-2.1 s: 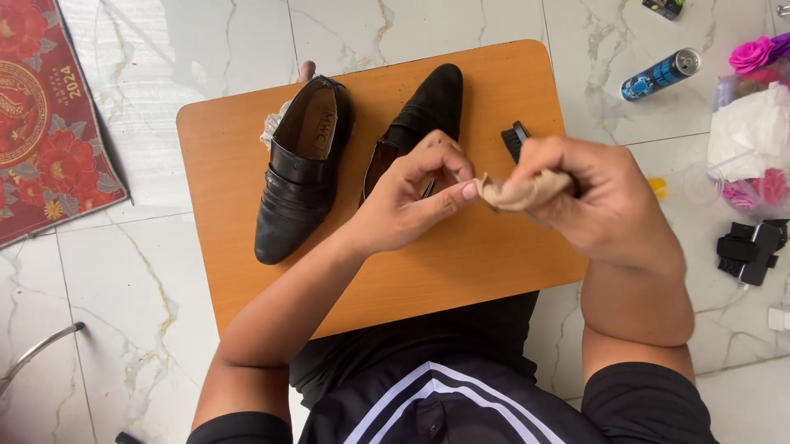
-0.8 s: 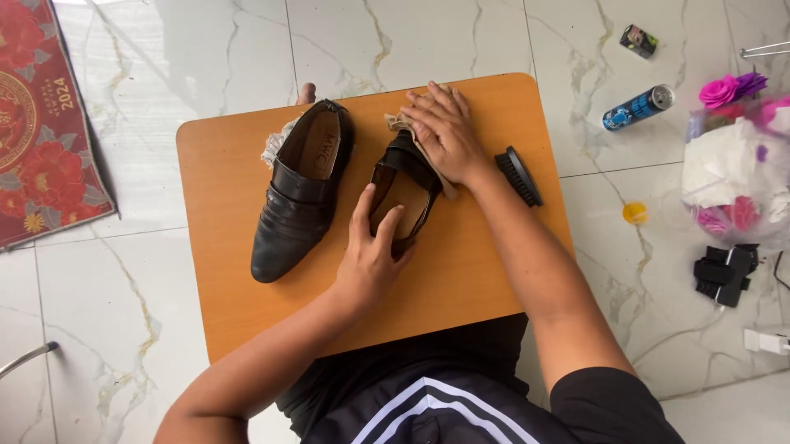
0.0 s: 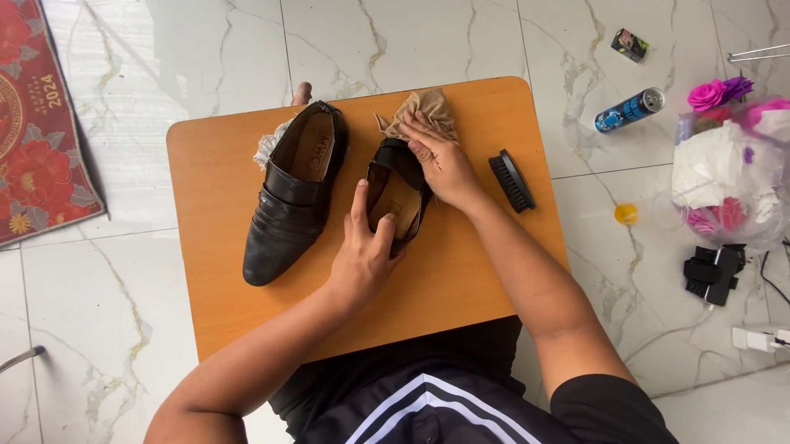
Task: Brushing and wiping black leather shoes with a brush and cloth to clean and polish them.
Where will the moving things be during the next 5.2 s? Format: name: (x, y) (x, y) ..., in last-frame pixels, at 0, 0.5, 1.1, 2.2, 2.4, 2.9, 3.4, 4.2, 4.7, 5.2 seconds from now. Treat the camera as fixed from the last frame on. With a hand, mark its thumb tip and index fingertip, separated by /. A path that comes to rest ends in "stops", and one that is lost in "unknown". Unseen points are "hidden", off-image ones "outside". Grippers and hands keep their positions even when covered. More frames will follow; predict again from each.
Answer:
black leather loafer: (404, 170) (398, 160) (385, 162) (417, 165) (419, 160) (435, 147) (440, 185) (471, 238) (442, 260) (420, 263)
tan stocking cloth: (422, 115) (413, 90) (412, 110) (376, 219) (358, 217) (383, 228) (449, 209) (550, 180) (537, 248) (471, 201)
left hand: (397, 244)/(387, 217) (399, 235)/(363, 202) (398, 230)/(347, 204) (355, 188)/(373, 196) (338, 177)/(383, 193) (358, 190)/(406, 208) (406, 258)/(407, 239) (397, 242)/(381, 205) (357, 231)/(379, 224) (355, 282)/(354, 273)
right hand: (407, 144)/(397, 125) (429, 87)/(424, 74) (425, 150)/(419, 120) (364, 267)/(348, 260) (360, 275)/(343, 268) (394, 253)/(397, 240) (461, 184)/(429, 176) (591, 165)/(571, 151) (539, 247)/(548, 225) (472, 216)/(462, 199)

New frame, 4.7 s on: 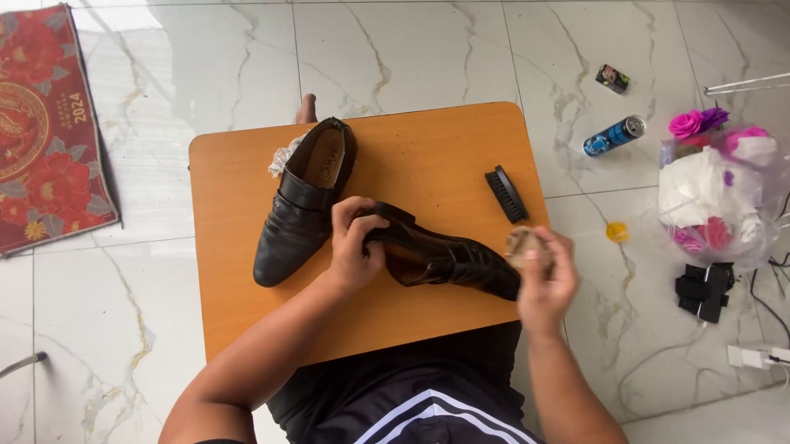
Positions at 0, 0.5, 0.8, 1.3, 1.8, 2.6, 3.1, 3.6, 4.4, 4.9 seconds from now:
black leather loafer: (442, 257) (420, 260) (410, 279) (420, 260) (419, 200) (414, 225) (420, 254) (406, 222) (398, 225) (391, 215)
tan stocking cloth: (528, 249) (467, 206) (449, 228) (467, 211) (470, 170) (434, 157) (438, 178) (427, 202) (408, 199) (410, 171)
left hand: (364, 232)/(385, 224) (362, 278)/(362, 268) (361, 320)/(352, 316) (384, 304)/(373, 252) (400, 258)/(377, 215) (418, 257)/(392, 212) (420, 262)/(394, 237) (394, 247)/(387, 210) (365, 233)/(377, 229) (359, 230)/(368, 227)
right hand: (530, 247)/(538, 228) (469, 219)/(459, 203) (460, 247)/(446, 237) (488, 219)/(500, 194) (496, 149)/(487, 158) (443, 187)/(439, 200) (383, 220)/(376, 201) (415, 207)/(401, 195) (407, 218)/(386, 184) (433, 150)/(411, 175)

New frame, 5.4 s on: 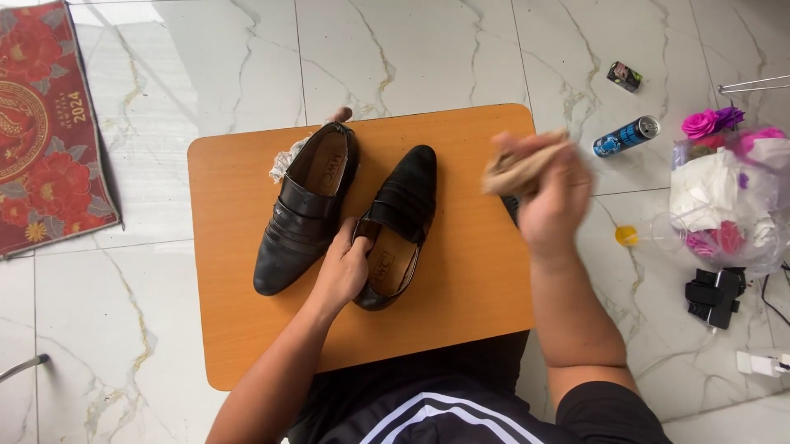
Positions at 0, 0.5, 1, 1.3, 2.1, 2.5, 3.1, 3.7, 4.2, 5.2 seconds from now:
black leather loafer: (397, 224) (395, 227) (387, 223) (380, 215) (404, 200) (432, 222) (447, 276) (408, 259) (407, 260) (407, 240)
tan stocking cloth: (521, 169) (434, 179) (419, 171) (417, 186) (425, 246) (475, 261) (504, 214) (422, 204) (458, 185) (500, 154)
left hand: (367, 241)/(374, 236) (366, 248)/(365, 223) (361, 245)/(371, 229) (365, 238)/(366, 213) (388, 213)/(387, 209) (424, 248)/(441, 245) (446, 307)/(427, 226) (428, 245)/(404, 230) (422, 264)/(398, 241) (418, 265)/(370, 204)
right hand: (573, 147)/(523, 145) (404, 215)/(380, 193) (412, 185)/(411, 158) (420, 248)/(422, 219) (431, 292)/(435, 262) (441, 296)/(499, 268) (512, 243)/(513, 239) (436, 247)/(442, 247) (489, 163)/(497, 169) (535, 139)/(540, 138)

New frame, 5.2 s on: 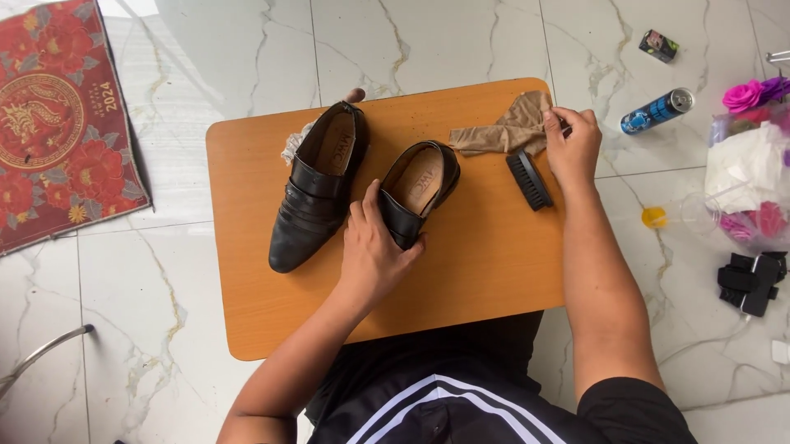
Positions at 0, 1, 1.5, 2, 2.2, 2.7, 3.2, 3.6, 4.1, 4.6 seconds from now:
black leather loafer: (405, 212) (404, 195) (404, 195) (404, 195) (404, 195) (404, 195) (423, 200) (436, 233) (409, 239) (386, 210)
black leather loafer: (317, 185) (317, 185) (317, 185) (320, 190) (315, 192) (344, 172) stops
black shoe brush: (528, 180) (475, 165) (480, 176) stops
crumpled white rag: (295, 144) (295, 144) (320, 137) (298, 131) (201, 123) (406, 185) (495, 205) (511, 226) (443, 219) (376, 162)
left hand: (422, 240)/(374, 179) (361, 171)/(352, 154) (313, 172)/(320, 149) (283, 141)/(286, 144) (204, 121)/(209, 120) (400, 191)/(411, 170) (424, 211)/(415, 174) (438, 236)/(409, 235) (380, 248)/(387, 211) (349, 208)/(352, 200)
right hand: (549, 111)/(554, 110) (463, 173)/(481, 145) (471, 177)/(487, 155) (324, 206)/(336, 188) (321, 207)/(336, 188) (399, 219)/(387, 201) (504, 194)/(501, 184) (509, 214)/(509, 197) (444, 223)/(429, 206) (381, 201)/(360, 180)

